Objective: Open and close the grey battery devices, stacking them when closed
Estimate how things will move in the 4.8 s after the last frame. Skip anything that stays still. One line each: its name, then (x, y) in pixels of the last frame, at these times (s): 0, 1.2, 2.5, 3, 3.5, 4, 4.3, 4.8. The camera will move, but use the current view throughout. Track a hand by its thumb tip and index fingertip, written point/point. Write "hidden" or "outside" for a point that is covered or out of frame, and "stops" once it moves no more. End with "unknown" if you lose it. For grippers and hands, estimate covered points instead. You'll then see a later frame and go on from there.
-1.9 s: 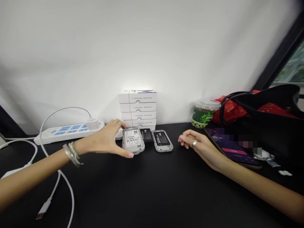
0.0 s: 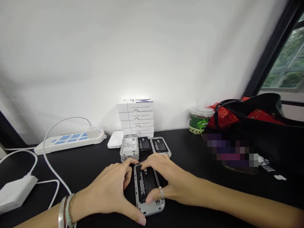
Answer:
grey open-backed device: (149, 188) (175, 145) stops
grey open-backed device: (130, 146) (130, 146) (149, 191) (149, 188) (149, 188) (151, 191) (188, 180) (188, 169)
black 3000mAh battery: (148, 183) (174, 143) (171, 142) stops
black 3000mAh battery: (144, 144) (144, 144) (144, 144) (145, 147) (148, 171) (151, 186) (190, 177) (189, 167)
left hand: outside/(137, 173) outside/(127, 199) outside/(139, 164) outside/(141, 164) (146, 224)/(137, 157) outside/(138, 157) outside/(141, 178) (136, 179)/(133, 154)
right hand: (145, 209)/(139, 173) (177, 156)/(168, 137) (171, 161)/(170, 156) (145, 159)/(144, 148) (149, 199)/(144, 158) outside/(140, 172) (197, 209)/(176, 163) (197, 205)/(178, 173)

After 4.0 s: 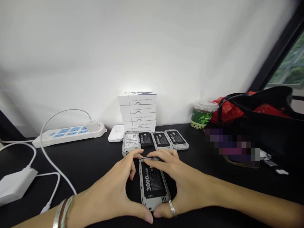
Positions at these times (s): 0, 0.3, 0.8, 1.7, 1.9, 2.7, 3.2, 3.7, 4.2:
grey open-backed device: (155, 184) (193, 173) (194, 163) (195, 170) stops
grey open-backed device: (132, 141) (132, 141) (132, 141) (152, 181) (151, 181) (153, 182) (152, 183) (174, 173) (176, 177)
grey open-backed device: (131, 143) (131, 143) (131, 143) (131, 143) (131, 143) (131, 143) (131, 143) (131, 145) (136, 173)
black 3000mAh battery: (154, 179) (194, 170) (194, 161) (193, 163) stops
black 3000mAh battery: (146, 139) (146, 139) (146, 139) (146, 139) (146, 139) (149, 157) (152, 178) (174, 170) (174, 173)
left hand: (151, 223)/(140, 151) outside/(144, 171) (139, 172)/(135, 148) (150, 218)/(146, 154) (147, 216)/(144, 153) (150, 219)/(135, 172) (152, 223)/(135, 171) (131, 159)/(130, 136) (135, 197)/(134, 151)
right hand: (162, 223)/(142, 165) (200, 201)/(179, 156) (201, 197)/(182, 166) (166, 153)/(157, 142) (147, 151)/(142, 137) (150, 173)/(146, 145) (156, 226)/(140, 163) (182, 200)/(167, 156) (174, 164)/(168, 141)

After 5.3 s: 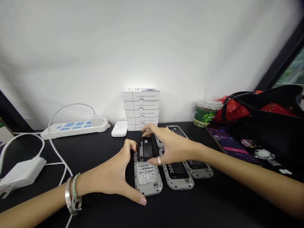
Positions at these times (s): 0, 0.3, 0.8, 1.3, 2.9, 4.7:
grey open-backed device: (147, 172) (148, 170) (147, 169) (147, 169) (179, 131) (179, 131)
black 3000mAh battery: (148, 149) (148, 172) (144, 161) (145, 157) (179, 130) (179, 130)
left hand: (146, 205)/(138, 153) (145, 199)/(137, 147) (144, 197)/(137, 149) (145, 196)/(137, 150) (134, 154)/(133, 151) (138, 163)/(132, 166)
right hand: (150, 159)/(141, 131) (152, 194)/(137, 152) (143, 180)/(136, 144) (147, 175)/(136, 137) unknown

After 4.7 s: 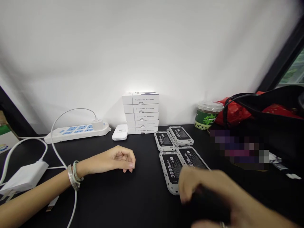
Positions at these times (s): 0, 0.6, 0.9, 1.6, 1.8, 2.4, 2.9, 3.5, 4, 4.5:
grey open-backed device: (164, 141) (164, 141) (164, 141) (164, 141) (164, 141) (162, 141) (161, 141) (156, 170) (159, 175) (130, 141)
grey open-backed device: (173, 171) (175, 176) (167, 185) (144, 171) (140, 155) (134, 143) (132, 143) (131, 141) stops
black 3000mAh battery: (164, 139) (164, 139) (164, 139) (164, 139) (163, 139) (161, 139) (160, 139) (156, 166) (157, 170) (151, 131)
black 3000mAh battery: (173, 168) (174, 171) (166, 180) (143, 165) (142, 143) (146, 140) (143, 138) stops
left hand: (137, 167)/(132, 170) (138, 167)/(132, 169) (137, 197)/(144, 161) (144, 195)/(145, 146) (139, 172)/(135, 135) (133, 155)/(135, 132) (132, 154)/(135, 130) (154, 210)/(151, 142) (163, 208)/(160, 144) (133, 155)/(133, 124)
right hand: (184, 227)/(183, 202) (190, 209)/(170, 160) (179, 218)/(162, 165) (147, 190)/(145, 154) (144, 145)/(149, 129) (146, 151)/(144, 138) (151, 155)/(154, 137) (157, 205)/(148, 156) (157, 198)/(153, 158) (149, 132)/(156, 122)

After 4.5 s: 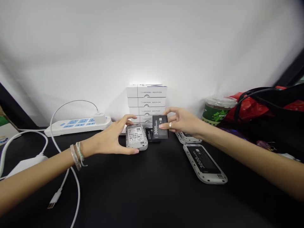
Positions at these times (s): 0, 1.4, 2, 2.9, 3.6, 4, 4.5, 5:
grey open-backed device: (136, 137) (138, 145) stops
grey open-backed device: (189, 140) (189, 140) (189, 140) (189, 140) (189, 140) (189, 140) (189, 140) (184, 133)
grey open-backed device: (189, 136) (177, 120) (174, 119) (166, 175) (164, 170) (141, 134) stops
black 3000mAh battery: (160, 127) (154, 132) (154, 132) (154, 132) (154, 132) (154, 132) hidden hidden
black 3000mAh battery: hidden (177, 118) (175, 131) (166, 171) (171, 165) (163, 129) (155, 132) (154, 132)
left hand: (139, 152)/(138, 119) (149, 165)/(152, 138) (148, 164)/(151, 142) (170, 209)/(164, 151) (162, 195)/(165, 142) (143, 147)/(139, 120) (139, 145)/(135, 119) (140, 162)/(148, 144)
right hand: (156, 128)/(164, 117) (173, 124)/(171, 117) (174, 122)/(168, 118) (171, 220)/(165, 174) (166, 184)/(171, 154) (158, 126)/(161, 124) (151, 143)/(157, 132) (182, 140)/(180, 125)

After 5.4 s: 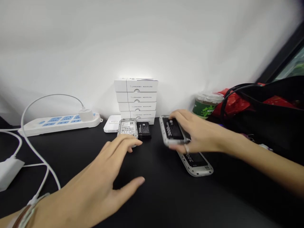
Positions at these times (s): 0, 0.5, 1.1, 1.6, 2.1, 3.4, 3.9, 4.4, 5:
grey open-backed device: (173, 131) (159, 170) (129, 129) (127, 127) (128, 135) stops
grey open-backed device: (196, 161) (196, 161) (196, 161) (196, 161) (185, 158) (128, 123) stops
black 3000mAh battery: (173, 129) (157, 166) (150, 123) (140, 127) (143, 127) hidden hidden hidden hidden
black 3000mAh battery: (196, 159) (196, 159) (196, 159) (196, 159) (183, 155) (147, 125) stops
left hand: (139, 173)/(143, 143) (168, 204)/(158, 145) (134, 143)/(128, 112) (131, 138)/(127, 118) (146, 175)/(153, 150) (129, 136)/(123, 102) (127, 132)/(124, 107) (124, 131)/(122, 111) (120, 167)/(101, 170)
right hand: (170, 146)/(169, 123) (147, 177)/(154, 156) (151, 122)/(156, 113) (147, 128)/(155, 123) (193, 184)/(177, 143) (146, 124)/(153, 121) (153, 129)/(165, 127) (158, 143)/(165, 136) (156, 163)/(167, 165)

